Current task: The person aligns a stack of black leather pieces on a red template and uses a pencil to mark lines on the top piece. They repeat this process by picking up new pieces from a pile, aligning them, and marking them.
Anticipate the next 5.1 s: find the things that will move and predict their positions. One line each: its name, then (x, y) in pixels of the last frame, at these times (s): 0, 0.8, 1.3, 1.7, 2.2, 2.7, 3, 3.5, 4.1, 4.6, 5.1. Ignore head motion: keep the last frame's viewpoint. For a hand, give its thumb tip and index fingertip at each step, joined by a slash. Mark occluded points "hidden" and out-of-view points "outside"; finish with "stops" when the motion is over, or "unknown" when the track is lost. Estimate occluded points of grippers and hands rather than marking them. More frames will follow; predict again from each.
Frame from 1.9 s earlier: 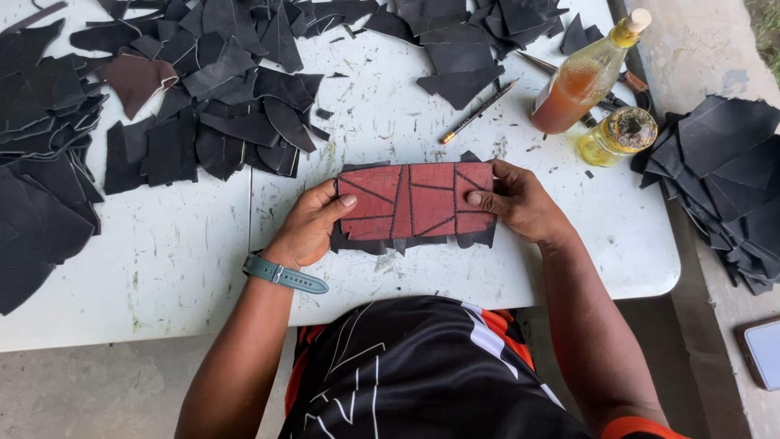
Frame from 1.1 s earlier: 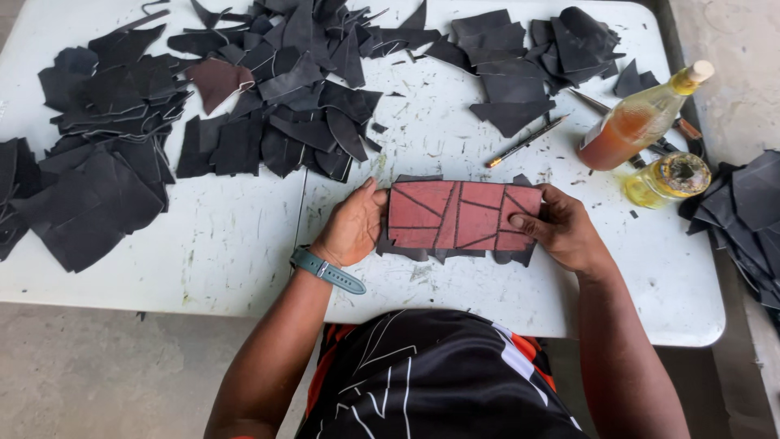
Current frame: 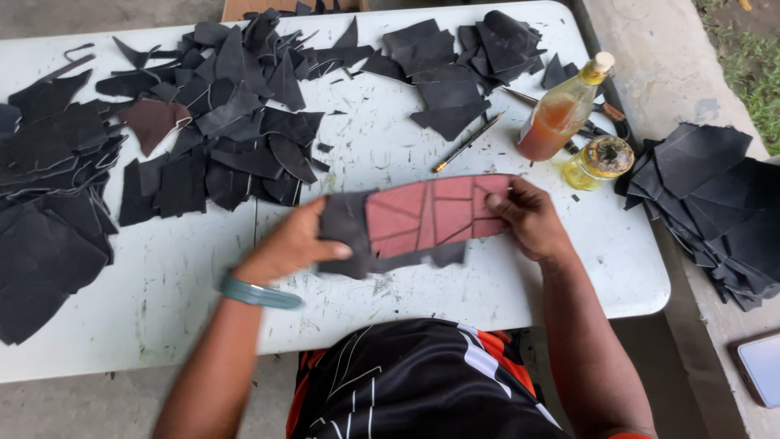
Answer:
red template with black lines: (439, 213) (599, 220) (411, 201) (405, 218) (403, 217) (386, 222) (384, 212) (389, 212) (401, 210) stops
black leather patchwork panel: (392, 232) (373, 225) (375, 223) (378, 227) (374, 229) (385, 215) (389, 211) (392, 211) (404, 208) stops
left hand: (352, 249)/(362, 203) (320, 217)/(288, 196) (302, 195)/(309, 182) (338, 222)/(330, 186) (312, 195)/(327, 183) (328, 220)/(328, 186) (332, 210)/(335, 185) (332, 204)/(336, 188) (339, 218)/(342, 198) stops
right hand: (493, 196)/(487, 185) (656, 224)/(657, 206) (464, 197)/(468, 185) (454, 213)/(458, 196) (464, 206)/(461, 195) (451, 207)/(452, 170) (451, 202)/(445, 194) (452, 198)/(447, 188) (459, 195)/(459, 186) (461, 196)/(460, 187) (464, 197)/(463, 180)

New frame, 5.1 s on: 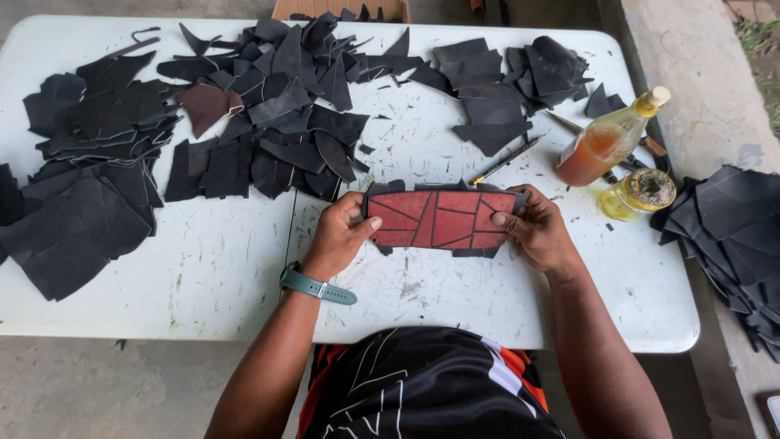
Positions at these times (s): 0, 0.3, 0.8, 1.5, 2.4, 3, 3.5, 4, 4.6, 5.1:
left hand: (379, 220)/(380, 206) (382, 224)/(383, 200) (379, 214)/(388, 192) (384, 218)/(387, 204) (396, 211)/(401, 194) (390, 209)/(394, 190) (382, 206)/(390, 187) (386, 209)/(394, 192) (394, 209)/(396, 202) (387, 210)/(387, 194)
right hand: (501, 214)/(501, 198) (499, 215)/(500, 201) (503, 206)/(491, 198) (497, 218)/(496, 205) (503, 216)/(500, 202) (503, 219)/(497, 205) (523, 199)/(501, 203) (495, 212)/(488, 201) (496, 216)/(492, 205) (498, 222)/(498, 212)

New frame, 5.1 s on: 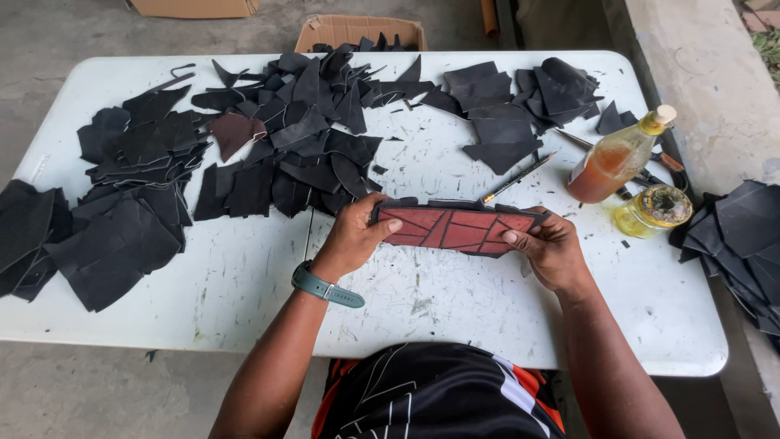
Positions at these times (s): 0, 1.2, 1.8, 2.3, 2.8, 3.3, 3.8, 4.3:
red template with black lines: (455, 229) (448, 235) (452, 230) (451, 232) (454, 233) (457, 239) (442, 254) (438, 258)
black leather patchwork panel: (457, 226) (450, 233) (456, 227) (454, 228) (455, 230) (460, 236) (443, 252) (438, 257)
left hand: (399, 224)/(399, 210) (399, 228)/(405, 211) (399, 223)/(405, 202) (400, 223)/(405, 201) (407, 228)/(412, 202) (411, 230)/(413, 207) (393, 253)/(380, 225) (393, 261)/(381, 235)
right hand: (509, 236)/(509, 226) (506, 232)/(501, 219) (509, 235)/(508, 220) (507, 234)/(507, 216) (507, 231)/(506, 212) (510, 234)/(508, 215) (487, 251)/(504, 214) (498, 256)/(502, 227)

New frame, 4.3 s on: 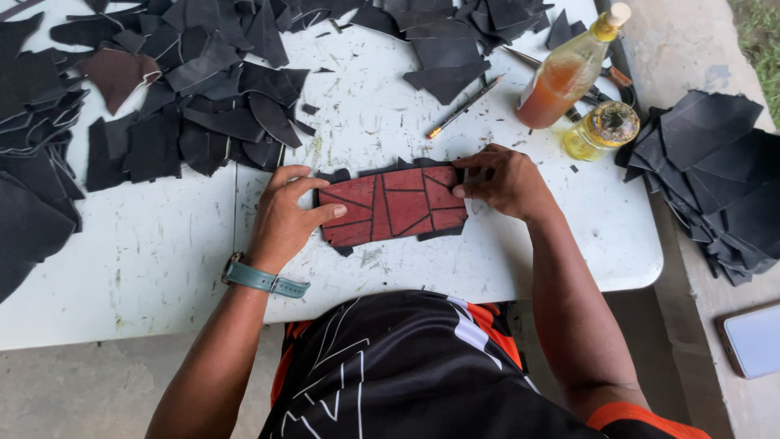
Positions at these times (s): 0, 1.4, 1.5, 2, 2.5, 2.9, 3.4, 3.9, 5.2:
black pencil with eraser: (466, 106) (439, 91) (451, 82) (312, 156) (303, 182) (304, 145) (341, 124) (390, 128) (347, 119)
left hand: (342, 213)/(325, 185) (389, 230)/(417, 195) (414, 231)/(424, 197) (429, 237)/(417, 192) (431, 226)/(421, 187) (420, 233)/(410, 220) (422, 229)/(423, 189) stops
right hand: (456, 196)/(459, 164) (462, 100)/(448, 83) (444, 94)/(436, 87) (306, 194)/(312, 179) (302, 203)/(315, 191) (308, 183)/(317, 174) (332, 159)/(338, 153) (371, 156)/(374, 152) (344, 155)/(351, 150)

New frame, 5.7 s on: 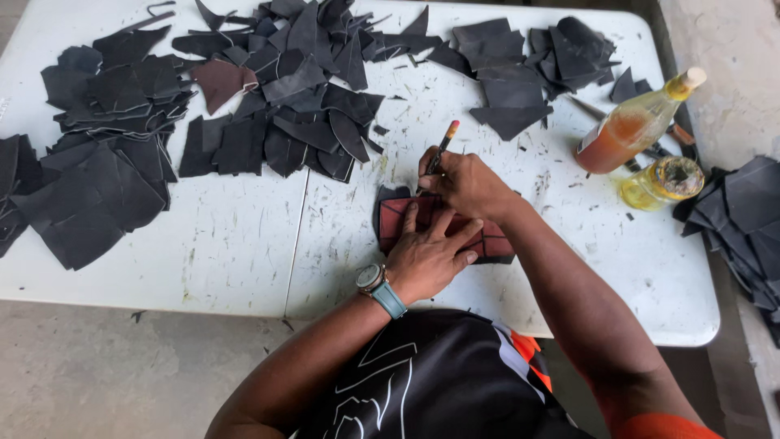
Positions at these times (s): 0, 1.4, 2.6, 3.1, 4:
black pencil with eraser: (439, 154) (456, 157) (440, 150) (542, 159) (551, 181)
left hand: (473, 260)/(476, 223) (483, 255)/(488, 218) (480, 255)/(498, 224) (489, 253)/(499, 221) (489, 255)/(494, 216)
right hand: (432, 183)/(436, 178) (435, 183)/(437, 179) (433, 182)/(439, 176) (519, 184)/(523, 178) (526, 202)/(530, 197)

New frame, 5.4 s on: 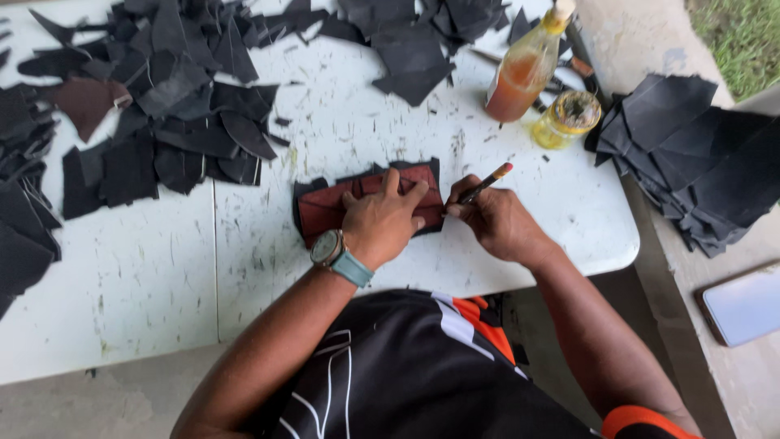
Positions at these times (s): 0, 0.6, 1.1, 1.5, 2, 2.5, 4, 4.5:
black pencil with eraser: (477, 189) (479, 186) (453, 212) (476, 193) (466, 195) (457, 203) (351, 245) (404, 243)
left hand: (422, 225)/(422, 187) (421, 220)/(421, 183) (403, 219)/(427, 197) (402, 220)/(424, 192) (401, 224)/(421, 191) (398, 223)/(420, 196) (365, 243)/(405, 212) (344, 241)/(405, 212)
right hand: (455, 211)/(457, 204) (463, 209)/(464, 202) (433, 234)/(429, 224) (440, 223)/(441, 216) (457, 218)/(459, 207) (431, 228)/(427, 224) (340, 267)/(339, 254) (381, 261)/(379, 251)

